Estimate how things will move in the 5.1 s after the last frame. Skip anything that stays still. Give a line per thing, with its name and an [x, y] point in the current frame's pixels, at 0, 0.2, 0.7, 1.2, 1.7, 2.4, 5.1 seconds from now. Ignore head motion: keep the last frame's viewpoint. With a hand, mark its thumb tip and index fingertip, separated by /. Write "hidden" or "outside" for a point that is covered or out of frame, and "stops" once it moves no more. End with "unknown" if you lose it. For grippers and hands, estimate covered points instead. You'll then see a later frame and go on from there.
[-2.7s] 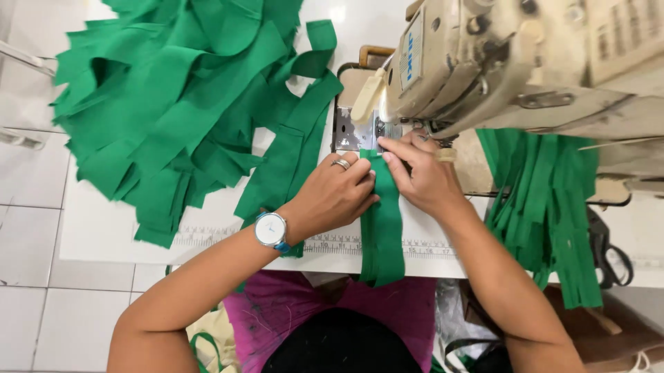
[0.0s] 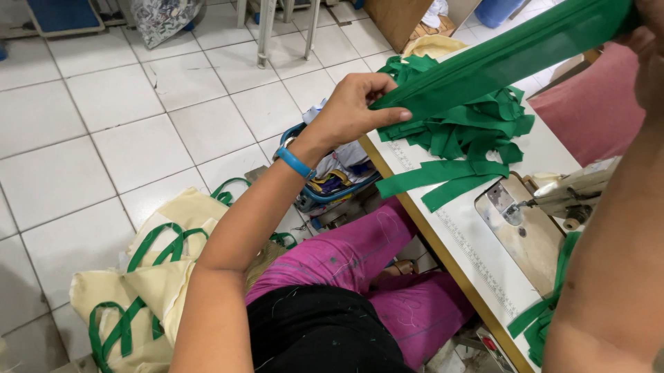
green zipper: [498, 49] [492, 55] [489, 55] [490, 46] [473, 64] [454, 82] [395, 70]
green fabric strip: [505, 66] [497, 74] [495, 73] [495, 65] [480, 82] [459, 99] [403, 91]
left hand: [411, 114]/[386, 111] [400, 116]/[383, 119] [395, 113]/[383, 115] [378, 118]/[376, 113] [380, 139]/[375, 136] [361, 137]/[350, 113] [281, 136]/[277, 119]

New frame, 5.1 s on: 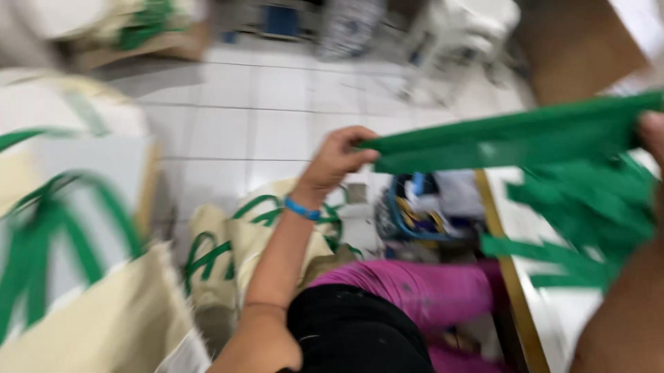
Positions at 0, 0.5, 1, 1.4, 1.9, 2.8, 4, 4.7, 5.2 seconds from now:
green zipper: [508, 123] [533, 284] [542, 320] [556, 319] [563, 318] [562, 317] [565, 310] stops
green fabric strip: [510, 145] [527, 296] [551, 333] [567, 332] [574, 333] [571, 332] [574, 324] stops
left hand: [378, 154]/[379, 139] [462, 253]/[469, 244] [481, 331]/[489, 309] [572, 324]/[595, 320] [578, 329]/[601, 323] [590, 326]/[583, 315] [586, 313]/[600, 308] [582, 313]/[601, 308] [580, 309]/[592, 297]
right hand: [629, 123]/[648, 108] [642, 351]/outside [609, 328]/[607, 317] [607, 324]/[615, 314] [615, 329]/[623, 318] [610, 322]/[617, 316] [606, 313]/[610, 304] stops

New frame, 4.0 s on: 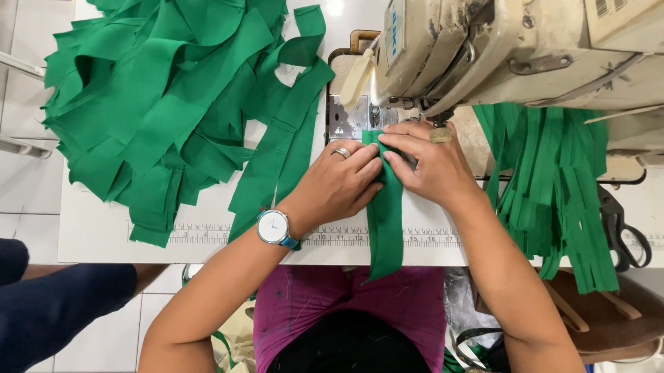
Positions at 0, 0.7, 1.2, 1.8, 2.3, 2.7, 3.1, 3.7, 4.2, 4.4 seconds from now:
green zipper: [371, 207] [371, 208] [370, 207] [367, 149] [369, 144] [365, 136] [362, 211] [363, 217] [366, 236] [366, 233]
green fabric strip: [388, 207] [388, 206] [388, 205] [387, 174] [392, 179] [387, 172] [381, 201] [386, 209] [393, 187] [394, 185]
left hand: [380, 184]/[380, 163] [380, 182]/[380, 162] [375, 184]/[365, 168] [370, 185]/[380, 154] [370, 189]/[384, 174] [390, 231]/[406, 233] [367, 175]/[371, 152] [364, 176]/[371, 150] [367, 178]/[370, 165] [368, 199]/[383, 151]
right hand: [386, 154]/[379, 143] [385, 157]/[377, 140] [387, 159]/[378, 142] [388, 162]/[380, 144] [390, 161]/[382, 140] [395, 153]/[386, 132] stops

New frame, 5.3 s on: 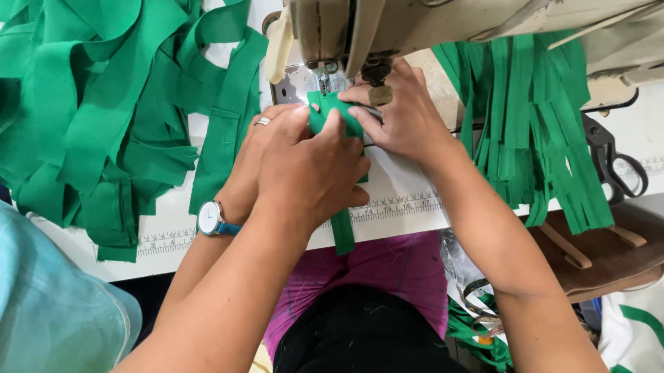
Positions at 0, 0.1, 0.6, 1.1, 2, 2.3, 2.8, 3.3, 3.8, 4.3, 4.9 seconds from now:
green zipper: [341, 226] [339, 223] [326, 169] [334, 192] [325, 208] [326, 212] [324, 209] [339, 194] [341, 193] [340, 188] [343, 202]
green fabric strip: [345, 117] [345, 119] [345, 149] [350, 154] [350, 184] [345, 182] [332, 174] [295, 293] [307, 211] [308, 186] [311, 181]
left hand: [358, 185]/[344, 161] [321, 177]/[339, 161] [323, 159]/[319, 123] [327, 140]/[330, 112] [308, 158]/[315, 149] [313, 165]/[316, 163] [296, 137]/[305, 136] [92, 239]/[129, 236] [321, 134]/[327, 109] [316, 114]/[303, 113] [339, 314]/[343, 306]
right hand: [351, 111]/[340, 95] [351, 110]/[338, 96] [353, 111]/[346, 100] [352, 112]/[344, 100] [346, 159]/[324, 141] [343, 168]/[332, 151] [337, 180]/[342, 169] [345, 163]/[346, 157] [344, 168]/[341, 144] [334, 164]/[324, 137] [328, 167]/[321, 142]

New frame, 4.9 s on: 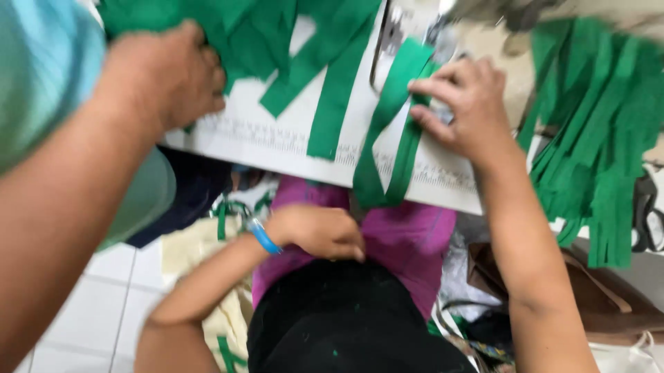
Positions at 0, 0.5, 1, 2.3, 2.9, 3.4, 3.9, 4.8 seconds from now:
green zipper: [407, 150] [411, 145] [413, 140] [419, 127] [419, 120] [417, 123] stops
green fabric strip: [378, 124] [378, 124] [375, 137] [380, 144] [389, 131] [386, 132] [383, 132] [378, 137]
green fabric strip: hidden [339, 242] outside hidden hidden hidden hidden hidden
left hand: [364, 251]/[365, 249] [329, 219]/[320, 213] [413, 90]/[404, 79] [416, 103]/[427, 67] [414, 99]/[428, 57] [411, 103]/[428, 62] stops
right hand: [409, 111]/[412, 85] [410, 118]/[412, 88] [411, 117]/[417, 88] [419, 103]/[431, 74] [421, 99]/[429, 72] [422, 100]/[429, 73] [446, 43]/[458, 31] [434, 55]/[439, 51]

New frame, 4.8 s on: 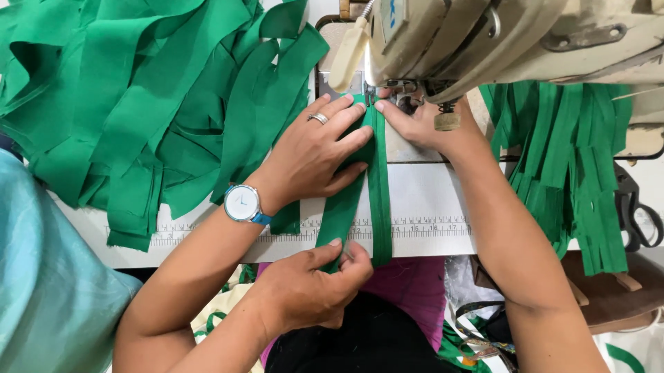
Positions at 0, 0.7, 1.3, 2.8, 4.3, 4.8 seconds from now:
green zipper: [379, 184] [377, 184] [378, 180] [377, 178] [349, 185] [349, 185]
green fabric strip: [343, 197] [343, 199] [346, 193] [353, 189] [340, 219] [336, 203]
left hand: [368, 164]/[373, 130] [361, 156]/[366, 134] [360, 148]/[367, 131] [359, 151]/[353, 146] [339, 162]/[338, 153] [315, 164]/[330, 164]
right hand: [380, 105]/[385, 98] [383, 103]/[387, 99] [381, 102]/[387, 99] [380, 105]/[386, 99] [345, 196]/[354, 187] [351, 198]/[350, 192]

